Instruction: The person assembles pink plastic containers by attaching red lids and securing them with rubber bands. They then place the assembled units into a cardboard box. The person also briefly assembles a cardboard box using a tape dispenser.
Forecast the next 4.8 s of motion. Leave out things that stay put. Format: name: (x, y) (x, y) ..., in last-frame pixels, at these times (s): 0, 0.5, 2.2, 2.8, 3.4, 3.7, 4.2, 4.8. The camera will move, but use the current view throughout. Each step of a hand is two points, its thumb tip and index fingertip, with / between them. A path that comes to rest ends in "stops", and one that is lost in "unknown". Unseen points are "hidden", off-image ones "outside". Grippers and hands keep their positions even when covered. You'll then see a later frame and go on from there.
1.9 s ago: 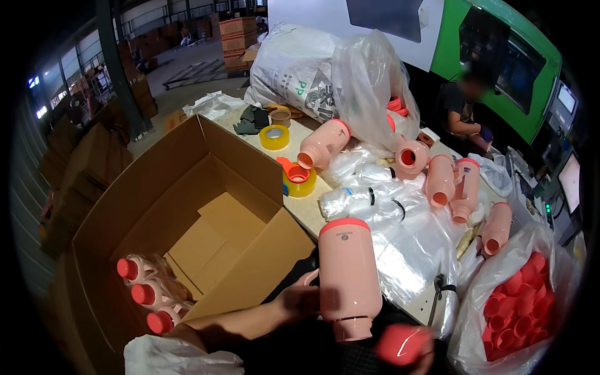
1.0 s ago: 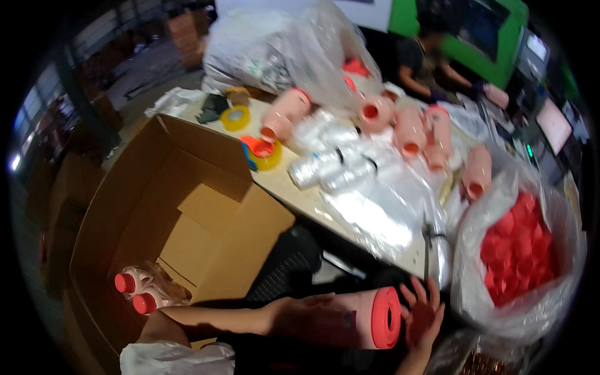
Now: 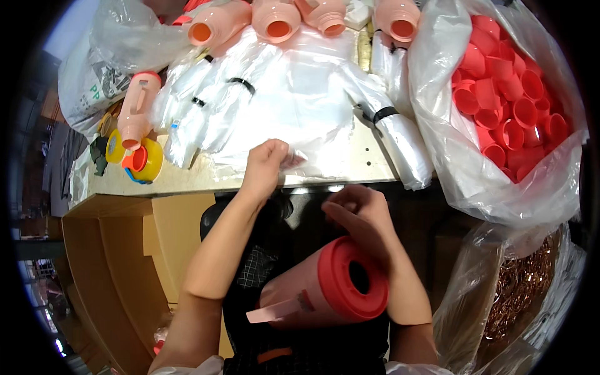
pink plastic jug: (321, 286) (321, 286) (179, 312) (185, 316) stops
red cup-shaped lid: hidden hidden (169, 337) (185, 323) stops
clear plastic bag: (295, 127) (337, 189) (179, 310) (185, 311) stops
pink plastic jug: (139, 109) (139, 109) (139, 109) (139, 109) (131, 102) (160, 173) (287, 294) (283, 290)
left hand: (288, 146)/(293, 157) (277, 215)/(278, 220) (155, 323)/(161, 317) (166, 300)/(152, 297) (125, 106)/(118, 102) (125, 203)/(112, 181) (265, 282)/(266, 278) (264, 247)/(263, 226)
right hand: (326, 211)/(330, 207) (399, 185)/(405, 193) (220, 362)/(190, 334) (260, 284)/(257, 269) (263, 260)/(263, 250) (293, 248)/(293, 242) (518, 272)/(520, 271) (476, 246)/(476, 225)

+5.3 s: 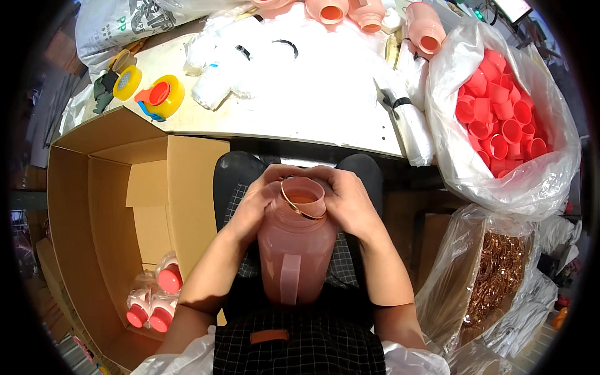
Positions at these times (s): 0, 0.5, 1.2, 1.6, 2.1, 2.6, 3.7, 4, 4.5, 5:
pink plastic jug: (297, 244) (297, 248) (295, 248) (301, 250) (306, 239) (282, 190) (262, 156) (332, 223) (339, 221) (338, 228)
copper ring: (303, 200) (299, 224) (296, 228) (303, 235) (329, 203) hidden (294, 220) hidden hidden hidden
red cup-shaped lid: hidden hidden hidden hidden hidden hidden (298, 239) (273, 268) hidden hidden
clear plastic bag: hidden hidden hidden hidden hidden hidden hidden hidden (330, 88) (356, 115)
left hand: (282, 181)/(299, 166) (267, 215)/(274, 199) (281, 232)/(266, 204) (273, 222)/(277, 199) (319, 184)/(322, 176) (274, 220)/(287, 215) (239, 196)/(237, 165) (287, 224)/(299, 208) (315, 108)/(310, 110) (341, 134)/(349, 141)
right hand: (314, 182)/(304, 174) (325, 222)/(332, 212) (309, 231)/(320, 197) (321, 213)/(318, 201) (330, 187)/(322, 170) (297, 299)/(296, 285) (320, 251)/(332, 204) (379, 191)/(368, 159) (359, 178)/(355, 167) (367, 157)/(366, 151)

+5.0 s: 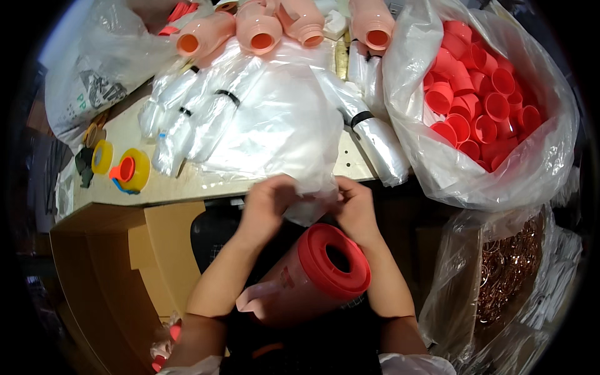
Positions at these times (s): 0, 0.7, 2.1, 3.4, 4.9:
pink plastic jug: (307, 277) (283, 263) (168, 294) stops
red cup-shaped lid: hidden (248, 321) (167, 305) stops
clear plastic bag: (302, 155) (294, 249) hidden hidden (159, 296)
pink plastic jug: (372, 22) (372, 22) (379, 21) (270, 296) (257, 305)
left hand: (289, 182)/(298, 187) (241, 289)/(231, 263) (137, 295)/(126, 293) (243, 264)/(261, 231) (227, 279)/(233, 257)
right hand: (325, 197)/(322, 190) (309, 296)/(314, 281) (368, 44)/(381, 26) (480, 236)/(483, 229) (278, 271)/(268, 257)

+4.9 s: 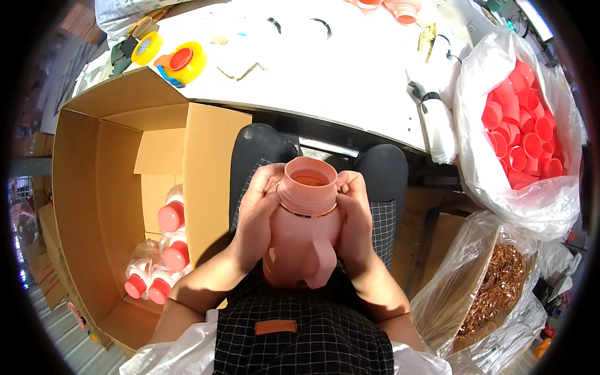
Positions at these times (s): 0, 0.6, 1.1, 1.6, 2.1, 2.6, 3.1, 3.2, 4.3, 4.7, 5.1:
pink plastic jug: (304, 228) (308, 235) (330, 182) (294, 153) (310, 197) (373, 211) (387, 207) (387, 207) (296, 186) (163, 172) (196, 169)
copper ring: (307, 205) (310, 233) (305, 231) (302, 216) hidden hidden hidden hidden hidden hidden hidden
red cup-shaped lid: hidden hidden hidden (495, 136) hidden hidden hidden hidden hidden (138, 196) (191, 165)
clear plastic bag: hidden hidden hidden hidden hidden hidden (366, 93) (385, 110) (300, 173) (168, 169) (199, 168)
large open cardboard box: (145, 197) (145, 197) (145, 197) (145, 197) (145, 197) (145, 197) (145, 197) (145, 197) (145, 197) (145, 197) (128, 198)
left hand: (284, 189)/(296, 168) (299, 182)/(311, 173) (269, 193)/(281, 185) (273, 181)/(281, 169) (257, 209)/(264, 189) (368, 181)/(371, 173) (365, 89)/(365, 100) (376, 109)/(377, 121) (259, 242)/(249, 214) (139, 177)/(145, 175) (176, 166)/(177, 175)
right hand: (337, 197)/(332, 179) (321, 171)/(313, 160) (328, 287)/(356, 271) (501, 148)/(507, 140) (356, 204)/(336, 196) (384, 213)/(379, 171) (380, 137)/(382, 141) (377, 133)/(380, 137) (305, 256)/(309, 230) (212, 277)/(191, 242) (188, 194)/(203, 176)

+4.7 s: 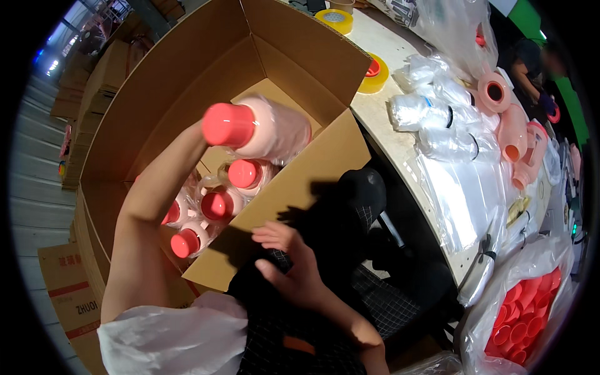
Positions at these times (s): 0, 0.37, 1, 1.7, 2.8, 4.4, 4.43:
pink plastic jug: (223, 202) (223, 202) (223, 202) (203, 187) (223, 189) hidden hidden
red cup-shaped lid: (217, 205) (217, 205) (217, 205) (195, 189) (229, 197) (209, 184) (209, 184)
clear plastic bag: (223, 199) (223, 199) (223, 199) (203, 184) (221, 186) hidden hidden
pink plastic jug: (251, 175) (251, 175) (251, 175) (234, 160) (253, 161) hidden hidden
red cup-shaped lid: (245, 173) (245, 173) (245, 173) (224, 160) (257, 157) (232, 149) (232, 149)
clear plastic bag: (253, 176) (253, 176) (253, 176) (234, 157) (249, 160) hidden hidden
pink plastic jug: (270, 130) (286, 149) (279, 125) (272, 128) (294, 127) (277, 121) (277, 121)
red cup-shaped lid: (228, 125) (284, 141) (282, 116) (276, 117) (315, 111) (281, 107) (281, 107)
clear plastic bag: (274, 131) (288, 150) (276, 127) (269, 130) (285, 128) hidden hidden
pink plastic jug: (493, 93) (493, 93) (493, 93) (493, 93) (493, 93) (501, 103) (500, 116)
large open cardboard box: (225, 141) (231, 129) (222, 124) (207, 142) (222, 149) (265, 110) (265, 110)
left hand: (245, 112)/(250, 115) (273, 131)/(266, 137) (223, 224)/(218, 203) (234, 242)/(228, 234) (208, 244)/(208, 245) (518, 113)/(540, 84) (518, 125)/(541, 89)
right hand: (262, 263)/(272, 222) (284, 173)/(301, 167) (264, 150)/(296, 159) (255, 158)/(284, 164) (280, 157)/(291, 160) (436, 228)/(467, 228) (432, 230)/(475, 233)

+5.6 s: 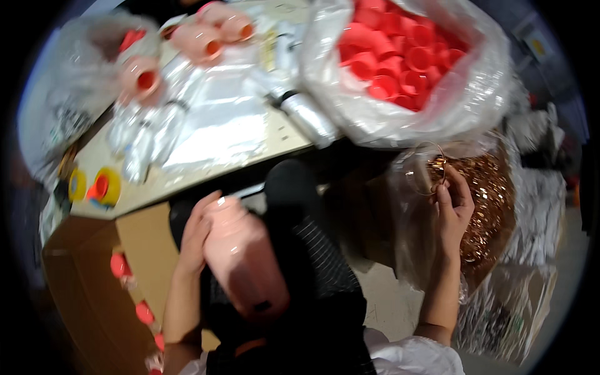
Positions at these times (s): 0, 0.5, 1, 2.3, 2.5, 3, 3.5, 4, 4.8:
pink plastic jug: (244, 260) (239, 268) (241, 270) (226, 230) (210, 224) (189, 179) (215, 212) (296, 233) (266, 235)
copper ring: (434, 169) (223, 238) (230, 252) (229, 269) (228, 263) (225, 191) hidden hidden hidden
red cup-shaped lid: hidden hidden hidden hidden hidden (348, 94) (268, 268) hidden hidden
clear plastic bag: hidden hidden hidden hidden hidden hidden hidden (201, 126) (230, 116)
left hand: (210, 216)/(220, 192) (207, 234)/(208, 212) (211, 249)/(205, 236) (206, 243)/(216, 229) (203, 229)/(211, 215) (188, 217)/(177, 188) (201, 261)/(191, 224) (256, 261)/(260, 241) (232, 148)/(239, 156)
right hand: (436, 185)/(436, 167) (231, 210)/(224, 211) (239, 238)/(231, 220) (233, 301)/(223, 280) (311, 124)/(321, 94) (355, 102)/(368, 82) (268, 271)/(260, 252) (323, 187)/(302, 165) (257, 166)/(261, 166)

